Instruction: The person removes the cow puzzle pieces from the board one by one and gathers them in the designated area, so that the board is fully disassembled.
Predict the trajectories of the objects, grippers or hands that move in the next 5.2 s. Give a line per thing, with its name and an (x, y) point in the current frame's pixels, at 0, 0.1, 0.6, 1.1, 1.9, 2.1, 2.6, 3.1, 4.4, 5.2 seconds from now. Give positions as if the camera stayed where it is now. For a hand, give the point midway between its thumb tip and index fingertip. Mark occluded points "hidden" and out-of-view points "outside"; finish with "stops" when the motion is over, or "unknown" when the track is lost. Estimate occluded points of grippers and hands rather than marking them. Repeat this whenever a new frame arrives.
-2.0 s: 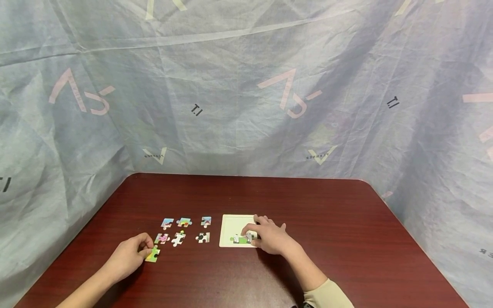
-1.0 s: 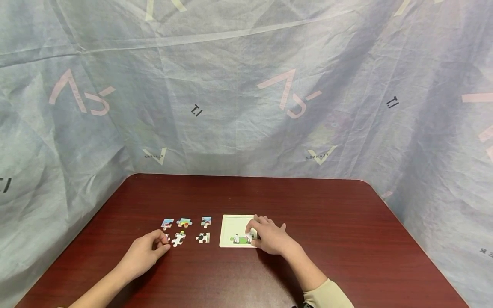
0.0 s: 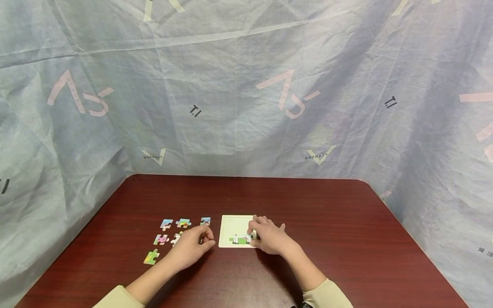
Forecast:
green grass puzzle piece with cow legs: (238, 240) (238, 240) (238, 240) (238, 240) (239, 241) (239, 240) (239, 239) (239, 240) (213, 242) (191, 249)
left hand: (215, 242) (219, 241) (229, 241) (233, 240) (236, 240) (236, 241) (236, 240) (235, 238) (210, 239) (188, 246)

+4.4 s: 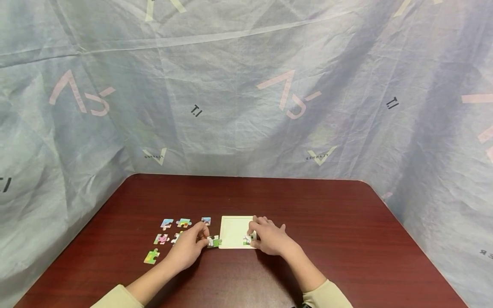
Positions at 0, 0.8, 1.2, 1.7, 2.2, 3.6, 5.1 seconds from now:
green grass puzzle piece with cow legs: (213, 242) (191, 249) (184, 252) (176, 256) (174, 258) hidden (173, 258)
left hand: (211, 239) (188, 245) (181, 248) (174, 251) (172, 253) (189, 252) (237, 240)

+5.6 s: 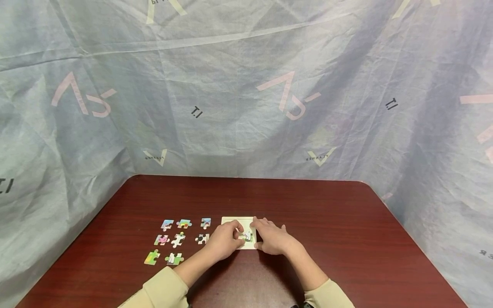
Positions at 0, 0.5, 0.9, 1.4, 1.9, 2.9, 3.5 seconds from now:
white and green corner puzzle piece: (247, 236) (247, 236) (247, 236) (247, 234) (247, 234) (224, 244) hidden
left hand: (245, 238) (247, 237) (246, 239) (248, 238) (247, 238) (224, 247) unknown

